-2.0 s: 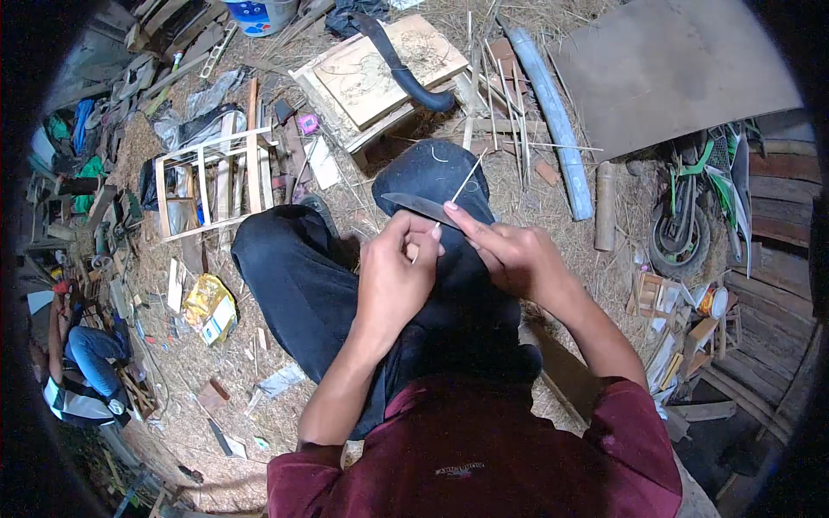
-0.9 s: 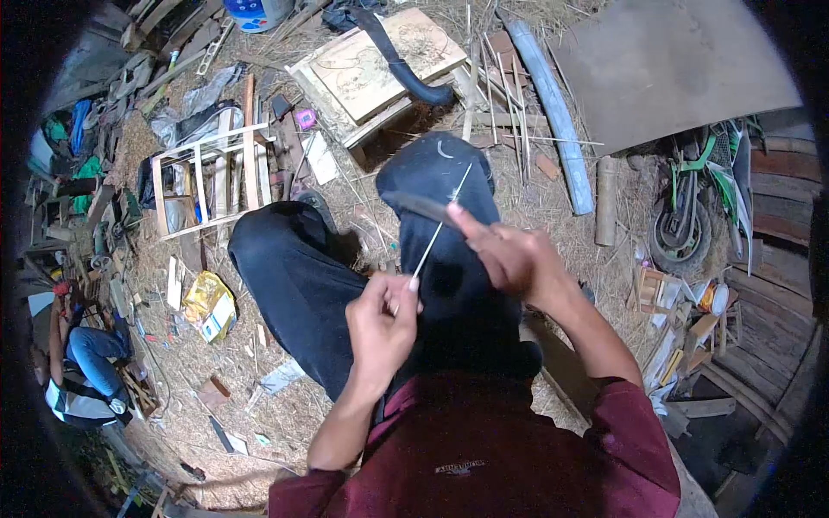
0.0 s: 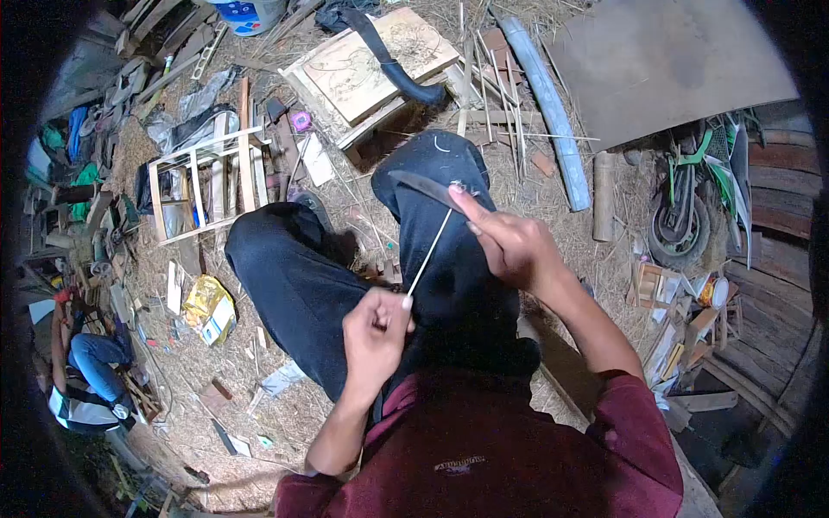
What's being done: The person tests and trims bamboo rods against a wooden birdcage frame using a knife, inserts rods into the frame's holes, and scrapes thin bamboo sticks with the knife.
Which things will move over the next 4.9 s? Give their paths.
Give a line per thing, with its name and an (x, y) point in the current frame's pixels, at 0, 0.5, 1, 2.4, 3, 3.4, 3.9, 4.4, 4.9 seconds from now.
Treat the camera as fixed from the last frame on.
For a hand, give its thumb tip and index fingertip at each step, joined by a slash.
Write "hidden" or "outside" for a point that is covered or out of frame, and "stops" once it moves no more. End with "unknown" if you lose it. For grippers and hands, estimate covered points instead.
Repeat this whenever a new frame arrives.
small knife: (439, 193) (427, 205) (425, 205) (442, 191) (442, 188) (432, 206) (431, 190) (479, 179) (429, 129)
thin bamboo stick: (434, 245) (444, 204) (443, 188) (445, 209) (438, 224) (449, 189) (430, 221) (405, 241) (335, 173)
left hand: (407, 299)/(407, 308) (415, 256)/(412, 264) (417, 245)/(414, 250) (416, 265)/(415, 274) (413, 281)/(411, 288) (421, 243)/(426, 254) (404, 274)/(412, 282) (385, 295)/(396, 305) (335, 177)/(347, 173)
right hand: (479, 229)/(457, 192) (481, 236)/(444, 204) (480, 238)/(441, 205) (492, 229)/(462, 190) (483, 224)/(459, 185) (488, 243)/(448, 204) (481, 228)/(451, 189) (492, 206)/(493, 156) (399, 184)/(402, 174)

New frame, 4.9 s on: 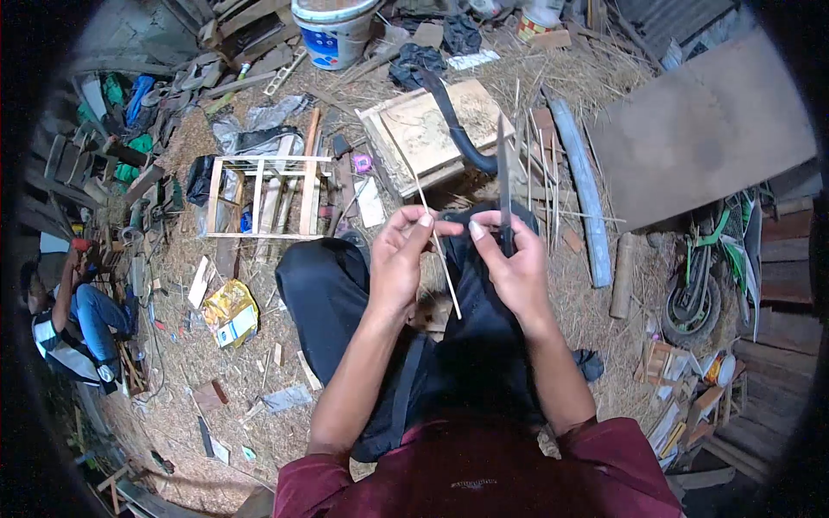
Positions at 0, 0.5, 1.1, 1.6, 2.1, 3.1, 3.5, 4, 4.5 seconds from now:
small knife: (504, 192) (460, 164) (521, 161) (434, 225) (449, 250) (482, 226) (475, 241) (462, 253) (462, 251)
thin bamboo stick: (425, 211) (356, 148) (444, 200) (471, 199) (474, 199) (480, 257) (509, 210) (481, 246) (465, 269)
left hand: (427, 214)/(433, 214) (324, 137)/(322, 128) (387, 222)/(384, 215) (427, 242)/(428, 248) (448, 263)/(444, 269) (444, 323)/(442, 325) (475, 271)/(474, 273) (444, 311)/(443, 319) (431, 335)/(427, 344)
right hand: (475, 229)/(477, 223) (440, 223)/(444, 218) (517, 164)/(522, 132) (470, 263)/(446, 227) (490, 285)/(459, 251) (510, 265)/(493, 227) (513, 274)/(486, 243) (504, 282)/(475, 250) (499, 282)/(473, 247)

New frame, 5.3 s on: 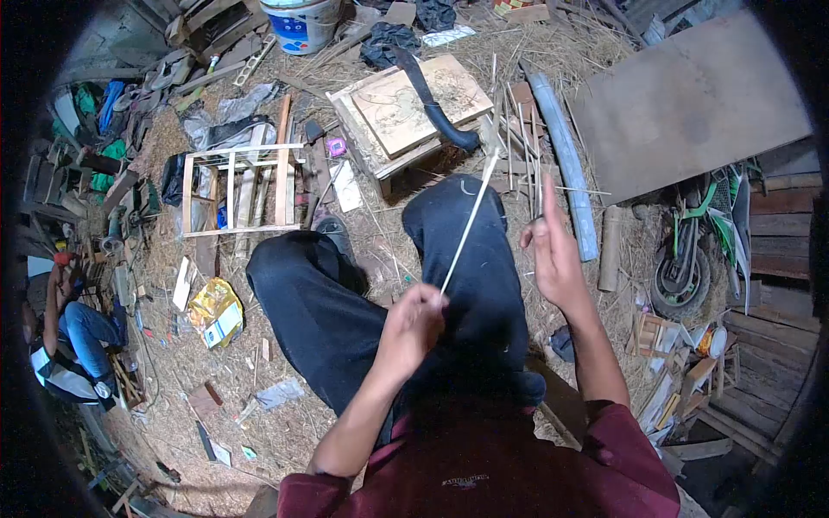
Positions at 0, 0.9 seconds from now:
small knife: (539, 203) (446, 233)
left hand: (438, 297)/(444, 307) (438, 277)/(446, 296)
right hand: (534, 225)/(544, 181) (489, 268)/(457, 235)

